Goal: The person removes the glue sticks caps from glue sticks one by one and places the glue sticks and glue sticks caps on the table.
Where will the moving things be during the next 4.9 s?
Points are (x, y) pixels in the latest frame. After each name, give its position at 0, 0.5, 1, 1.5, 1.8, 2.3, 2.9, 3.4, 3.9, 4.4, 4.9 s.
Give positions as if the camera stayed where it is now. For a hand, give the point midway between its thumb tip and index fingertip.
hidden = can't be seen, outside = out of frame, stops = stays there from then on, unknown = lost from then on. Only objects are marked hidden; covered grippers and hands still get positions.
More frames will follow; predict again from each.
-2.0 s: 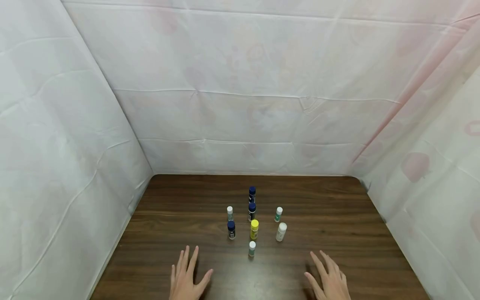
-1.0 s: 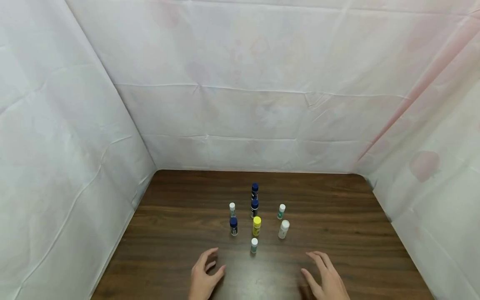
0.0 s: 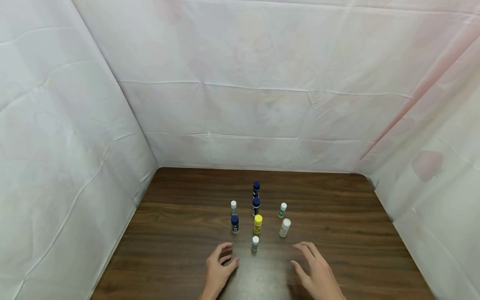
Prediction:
small green glue stick: (255, 246) (255, 246) (255, 246) (255, 246) (255, 246) (256, 244) (253, 242) (247, 238) (247, 238) (246, 242) (243, 242)
left hand: (234, 254) (241, 251) (245, 249) (250, 246) (254, 245) (256, 245) (254, 243) (251, 241) (250, 241) (250, 246) (246, 245)
right hand: (292, 258) (287, 254) (281, 251) (271, 247) (268, 244) (264, 243) (257, 241) (253, 241) (251, 243) stops

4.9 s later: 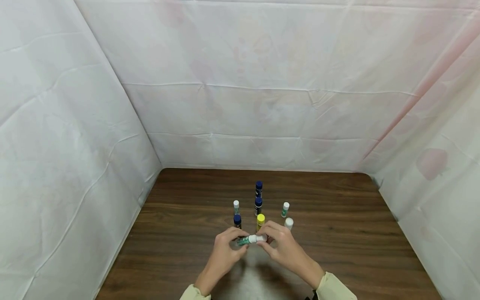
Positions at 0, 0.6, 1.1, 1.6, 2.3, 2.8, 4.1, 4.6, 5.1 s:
small green glue stick: (245, 241) (239, 239) (231, 231) (223, 219) (218, 208) (216, 202) stops
white glue stick cap: (262, 238) (267, 240) (274, 244) (279, 249) (285, 257) (292, 265) (300, 279) stops
left hand: (248, 244) (240, 241) (230, 234) (222, 222) (217, 211) (215, 205) (215, 205) (215, 206) (210, 211)
right hand: (256, 244) (260, 245) (267, 249) (273, 256) (281, 263) (288, 270) (299, 284) (297, 282) (299, 273)

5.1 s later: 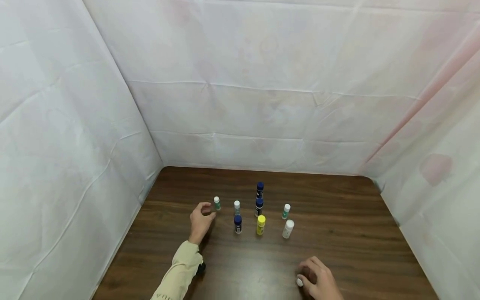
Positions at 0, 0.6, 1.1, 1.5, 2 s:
left hand: (211, 210) (220, 221) (229, 227) (233, 228) (237, 228)
right hand: (298, 276) (292, 260) (285, 253) (277, 247) (268, 241)

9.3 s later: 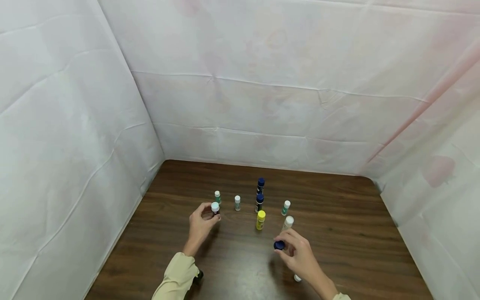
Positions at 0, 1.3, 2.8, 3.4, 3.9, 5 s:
dark blue glue stick cap: (279, 245) (291, 254) (298, 258) stops
left hand: (215, 213) (214, 214) (230, 209) (244, 216) (252, 219) (262, 223)
right hand: (274, 249) (286, 258) (294, 261) (293, 262) (292, 263) (294, 259)

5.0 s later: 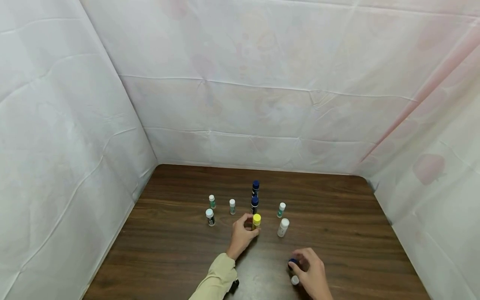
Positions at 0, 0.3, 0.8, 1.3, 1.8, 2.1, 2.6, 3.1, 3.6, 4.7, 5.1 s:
yellow glue stick: (256, 225) (256, 226) (255, 228) (252, 231) (251, 235) (248, 238) (245, 242) stops
yellow glue stick cap: (257, 218) (257, 219) (258, 221) (258, 224) (260, 230) (259, 232) (257, 237) (259, 239) stops
left hand: (258, 226) (258, 226) (257, 228) (255, 231) (255, 235) (254, 238) (251, 243) stops
right hand: (291, 262) (291, 257) (290, 252) (286, 243) (280, 240) (274, 240) (262, 241) (255, 243) (255, 244) stops

